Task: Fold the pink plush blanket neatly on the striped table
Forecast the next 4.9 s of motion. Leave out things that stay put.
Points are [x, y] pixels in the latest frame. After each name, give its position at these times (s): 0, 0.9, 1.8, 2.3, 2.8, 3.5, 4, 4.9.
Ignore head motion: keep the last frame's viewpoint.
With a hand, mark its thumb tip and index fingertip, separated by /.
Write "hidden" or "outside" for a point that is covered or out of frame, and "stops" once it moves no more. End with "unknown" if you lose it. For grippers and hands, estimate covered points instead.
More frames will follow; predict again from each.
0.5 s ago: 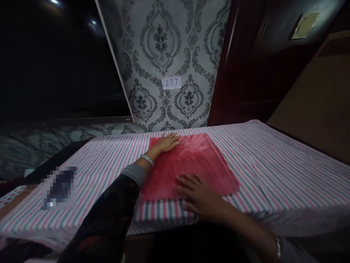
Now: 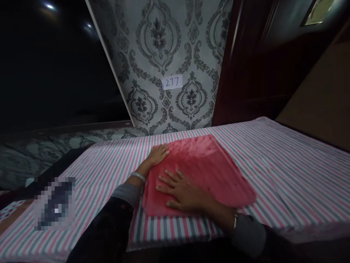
pink plush blanket: [194, 174] [194, 174] [194, 174] [194, 174] [194, 174] [191, 174] [192, 175] [190, 181]
left hand: [169, 152]/[170, 146] [165, 154]/[166, 147] [196, 157]/[196, 148] [217, 153]/[214, 143] [196, 151]/[193, 142] [158, 164]/[151, 157] [157, 158]/[150, 148] [216, 165]/[225, 169]
right hand: [165, 207]/[156, 188] [151, 224]/[143, 200] [202, 204]/[194, 184] [216, 192]/[212, 175] [220, 195]/[215, 178] [225, 166]/[227, 156] [227, 165]/[224, 154] [239, 182]/[230, 173]

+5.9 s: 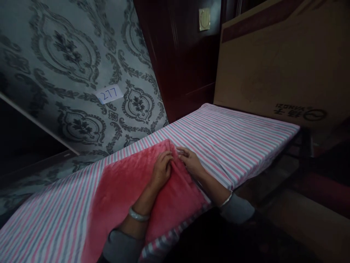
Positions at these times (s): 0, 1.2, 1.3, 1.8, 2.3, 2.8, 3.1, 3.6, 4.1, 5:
pink plush blanket: [143, 197] [144, 196] [144, 197] [141, 196] [141, 196] [141, 196] [141, 196] [147, 195] [150, 195] [137, 157]
left hand: [168, 162]/[174, 160] [168, 161]/[174, 157] [170, 162]/[175, 154] [173, 161]/[172, 151] [174, 160]/[174, 150] [168, 152]/[164, 145] [163, 152]/[161, 145] [104, 182]/[102, 187] [115, 174]/[113, 179] [87, 196]/[89, 187]
right hand: [178, 156]/[175, 149] [179, 157]/[176, 149] [179, 157]/[176, 150] [179, 184]/[172, 179] [189, 203]/[181, 194] [171, 217]/[166, 192] [174, 216]/[167, 193] [177, 153]/[179, 151] [165, 152]/[168, 156] [181, 147]/[179, 142]

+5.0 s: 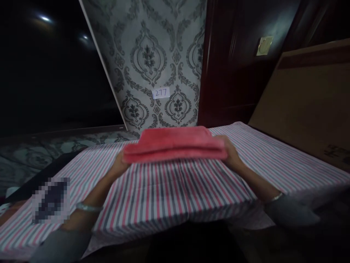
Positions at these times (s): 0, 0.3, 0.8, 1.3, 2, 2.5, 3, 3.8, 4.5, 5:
pink plush blanket: [175, 143] [176, 167] stops
left hand: [139, 156]/[138, 151] [136, 170]/[141, 165] [163, 184]/[160, 169] [177, 191]/[177, 173] [188, 204]/[188, 181] [167, 196]/[165, 176] [171, 201]/[167, 181] [165, 197]/[165, 178] [184, 200]/[184, 181] [186, 200]/[185, 181]
right hand: [212, 148]/[211, 144] [218, 167]/[213, 161] [195, 183]/[195, 168] [188, 162]/[183, 153] [182, 151]/[179, 145] [150, 160]/[148, 153] [149, 153]/[148, 149] [162, 163]/[160, 154] [171, 163]/[168, 153] [169, 150]/[168, 145]

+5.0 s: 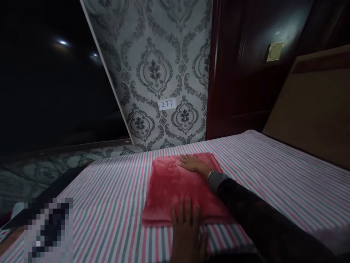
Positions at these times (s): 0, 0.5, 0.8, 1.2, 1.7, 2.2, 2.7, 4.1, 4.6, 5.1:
left hand: [202, 230]/[200, 206] [201, 227]/[202, 206] [168, 207]/[167, 195] [154, 178]/[153, 183] [161, 173]/[157, 174] [156, 188]/[153, 190] [151, 167]/[149, 169] [170, 184]/[164, 172] [168, 188]/[164, 174] [176, 204]/[180, 196]
right hand: [178, 165]/[176, 158] [199, 170]/[197, 161] [219, 175]/[218, 163] [220, 176]/[220, 169] [214, 171]/[211, 159] [215, 169]/[215, 160] [163, 217]/[155, 197] [198, 184]/[198, 170] [202, 188]/[200, 174] [230, 201]/[226, 185]

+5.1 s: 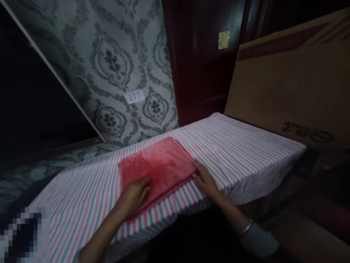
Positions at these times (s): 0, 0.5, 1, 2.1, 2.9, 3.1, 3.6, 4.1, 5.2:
pink plush blanket: [156, 172] [158, 171] [159, 165] stops
left hand: [148, 187]/[153, 180] [181, 146]/[186, 149] [181, 152]/[186, 151] [171, 142]/[175, 141] [171, 144]/[176, 141] [173, 146]/[178, 140] [175, 148]/[179, 144] [173, 147]/[178, 146] [173, 148]/[178, 148]
right hand: [193, 173]/[191, 162] [198, 166]/[196, 158] [195, 160]/[193, 160] [179, 146]/[177, 139] [178, 144]/[175, 136] [178, 146]/[176, 135] [179, 150]/[177, 143] [190, 158]/[186, 156] [175, 140]/[170, 138]

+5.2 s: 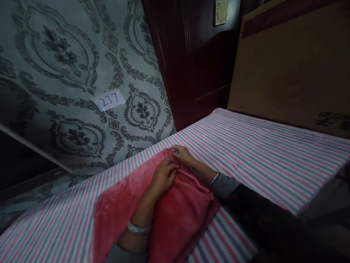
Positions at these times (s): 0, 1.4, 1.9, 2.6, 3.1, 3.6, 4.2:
left hand: [174, 170]/[181, 169] [170, 170]/[176, 163] [167, 169]/[168, 158] [165, 162]/[166, 158] [170, 164]/[173, 159] [179, 170]/[185, 165] [185, 182]/[192, 182]
right hand: [174, 154]/[168, 152] [169, 155]/[164, 151] [169, 158]/[163, 151] [169, 161]/[162, 147] [170, 163]/[162, 153] [209, 196]/[198, 177] [207, 191]/[202, 189]

